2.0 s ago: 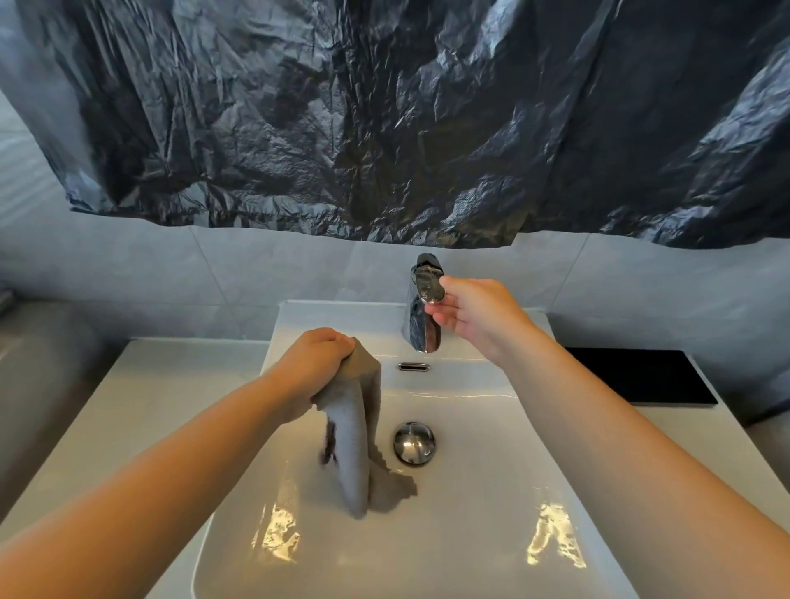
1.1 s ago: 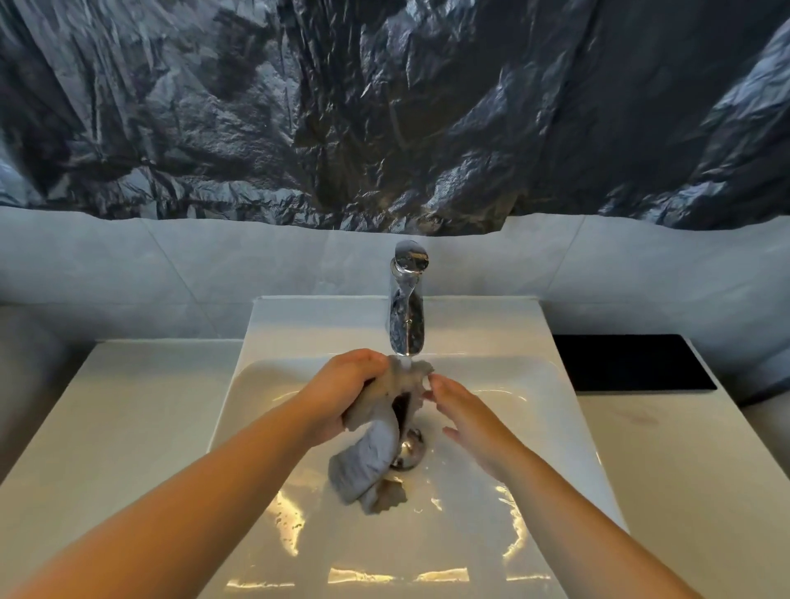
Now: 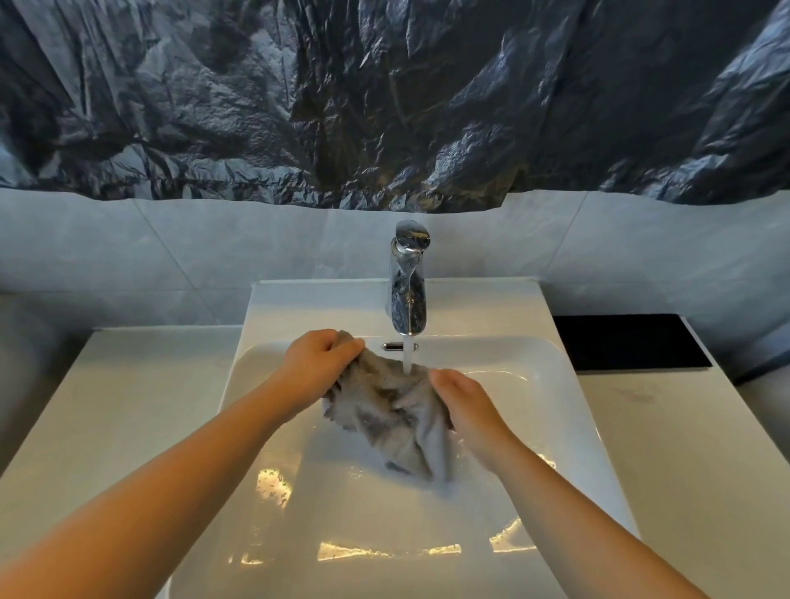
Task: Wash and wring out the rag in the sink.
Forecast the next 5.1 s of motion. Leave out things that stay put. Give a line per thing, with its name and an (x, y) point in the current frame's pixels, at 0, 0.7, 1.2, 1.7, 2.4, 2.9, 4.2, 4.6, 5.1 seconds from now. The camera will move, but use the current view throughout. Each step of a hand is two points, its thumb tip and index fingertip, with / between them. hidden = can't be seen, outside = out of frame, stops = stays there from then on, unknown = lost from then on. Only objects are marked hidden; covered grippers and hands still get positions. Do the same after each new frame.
gray rag: (393, 410) (376, 402) (386, 411) (386, 410) (382, 416) (377, 396) (395, 394) (381, 399) (367, 407)
left hand: (363, 333)/(353, 358) (372, 354)/(372, 380) (354, 380)/(346, 396) (379, 365)/(388, 382) (368, 369)/(350, 353) (381, 344)/(393, 363) (391, 357)/(367, 374) (377, 380)/(391, 382) (370, 369)/(371, 391)
right hand: (424, 368)/(413, 386) (419, 362)/(409, 354) (421, 360)/(422, 388) (418, 350)/(411, 345) (420, 361)/(421, 363) (414, 384)/(402, 388) (411, 376)/(406, 380) (438, 372)/(424, 365) (408, 291)/(418, 237)

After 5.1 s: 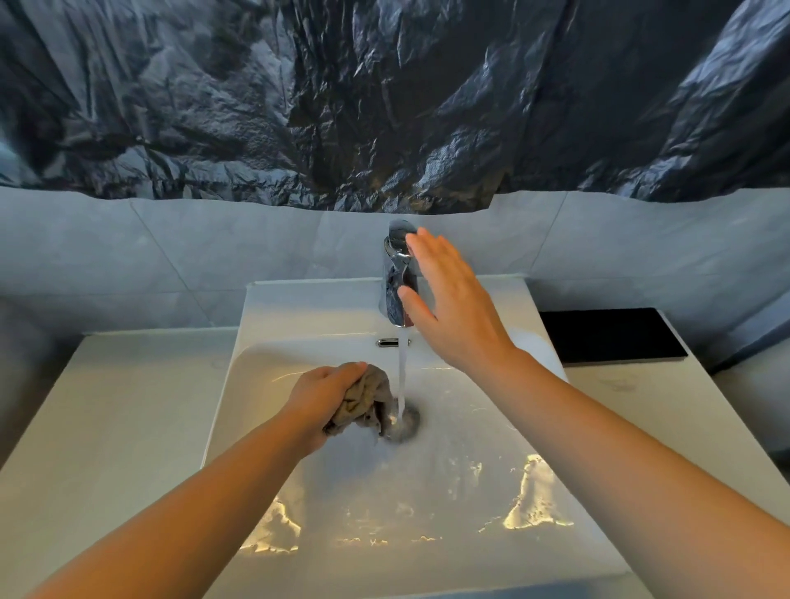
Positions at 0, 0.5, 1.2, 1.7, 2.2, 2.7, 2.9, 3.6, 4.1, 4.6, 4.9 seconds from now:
gray rag: (365, 399) (371, 399) (384, 409) (398, 428) (402, 421) (418, 398) (419, 403) (421, 412) (425, 426) (416, 412) (418, 421)
left hand: (367, 362)/(369, 384) (375, 363)/(382, 368) (406, 430)/(413, 420) (412, 457)/(416, 462) (428, 450)/(414, 456) (443, 421)/(417, 406) (438, 433)/(416, 436) (442, 462)/(418, 451) (430, 445)/(405, 445) (425, 449)/(410, 456) (425, 475)/(403, 454)
right hand: (403, 285)/(412, 234) (418, 374)/(407, 374) (407, 378)/(391, 366) (421, 394)/(398, 359) (407, 372)/(410, 413) (431, 359)/(448, 392) (422, 349)/(426, 379) (430, 366)/(421, 397) (416, 387)/(430, 414) (450, 394)/(424, 365) (434, 387)/(408, 387)

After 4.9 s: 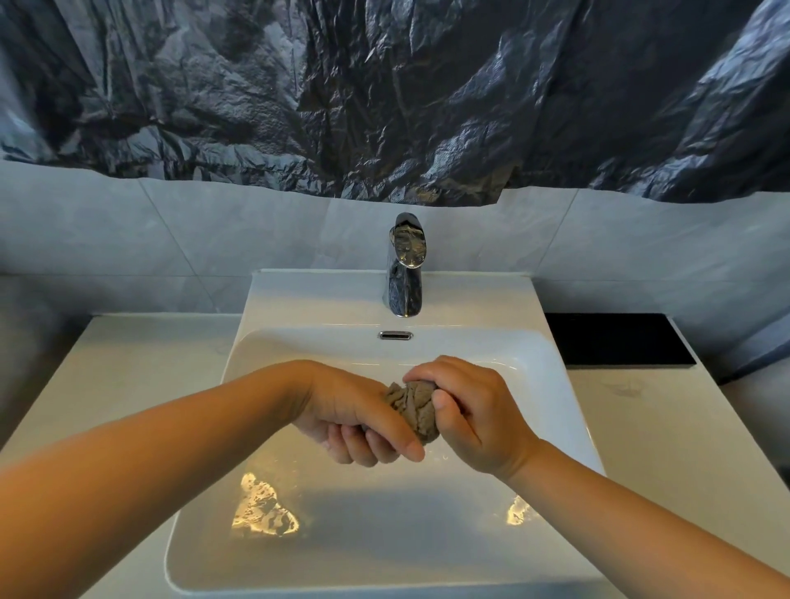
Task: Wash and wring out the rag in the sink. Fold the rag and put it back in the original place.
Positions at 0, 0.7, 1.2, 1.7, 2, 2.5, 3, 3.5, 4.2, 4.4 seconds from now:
gray rag: (413, 409) (415, 418) (421, 419) (428, 399) (430, 421) (450, 453) (509, 499) (470, 467) (425, 394) (402, 412)
left hand: (418, 463)/(397, 441) (412, 436)/(391, 426) (413, 426)/(393, 414) (412, 377)/(422, 401) (408, 383)/(429, 413) (377, 378)/(384, 421) (421, 427)/(412, 405) (386, 389)/(412, 400) (327, 320)/(328, 334) (310, 312)/(302, 339)
right hand: (431, 375)/(405, 376) (418, 385)/(425, 420) (427, 391)/(441, 417) (464, 373)/(466, 356) (460, 401)/(461, 385) (487, 413)/(475, 421) (477, 381)/(463, 404) (473, 387)/(477, 393) (526, 347)/(528, 367) (536, 357)/(515, 363)

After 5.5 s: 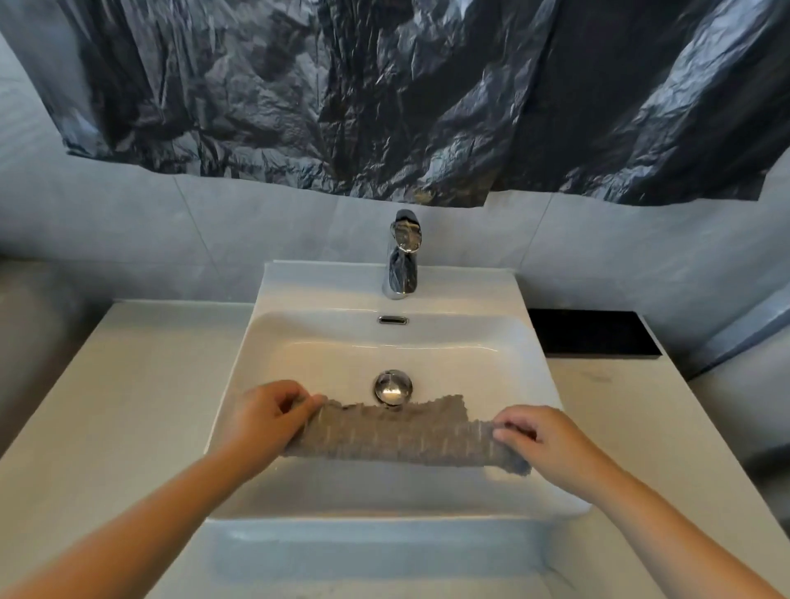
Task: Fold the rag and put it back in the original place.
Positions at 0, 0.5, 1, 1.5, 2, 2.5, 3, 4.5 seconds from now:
gray rag: (401, 435) (399, 465) (393, 465) (398, 442) (358, 440) (332, 439) (341, 439) (372, 449)
left hand: (321, 394)/(305, 420) (314, 420)/(310, 437) (337, 429)/(331, 417) (328, 404)/(316, 391) (287, 407)/(291, 405) (274, 415)/(271, 420) (309, 443)/(296, 434) (341, 456)/(323, 442)
right hand: (497, 431)/(497, 448) (481, 440)/(470, 429) (454, 421)/(447, 407) (462, 409)/(488, 407) (375, 394)/(371, 381) (357, 430)/(357, 433) (387, 456)/(389, 448) (424, 438)/(412, 424)

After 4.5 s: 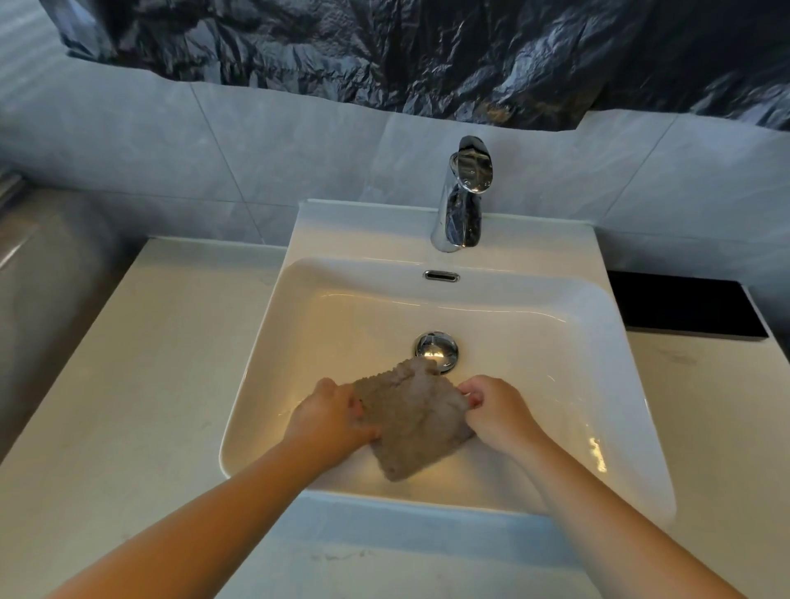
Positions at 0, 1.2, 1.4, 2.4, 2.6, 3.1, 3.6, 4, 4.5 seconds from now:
gray rag: (411, 417) (465, 412) (465, 420) (619, 476) (686, 500) (770, 449) outside (733, 300) (719, 300)
left hand: (377, 423)/(358, 405) (438, 422)/(432, 416) (446, 396)/(434, 384) (591, 434)/(566, 403) (653, 444)/(647, 413) (694, 374)/(685, 353) (716, 381)/(719, 365) (699, 351)/(695, 336) (696, 323)/(692, 309)
right hand: (470, 411)/(456, 394) (485, 438)/(483, 424) (498, 404)/(499, 395) (672, 459)/(658, 456) (724, 471)/(712, 502) outside/(789, 445) outside (748, 296)/(746, 297) (738, 306)/(744, 319)

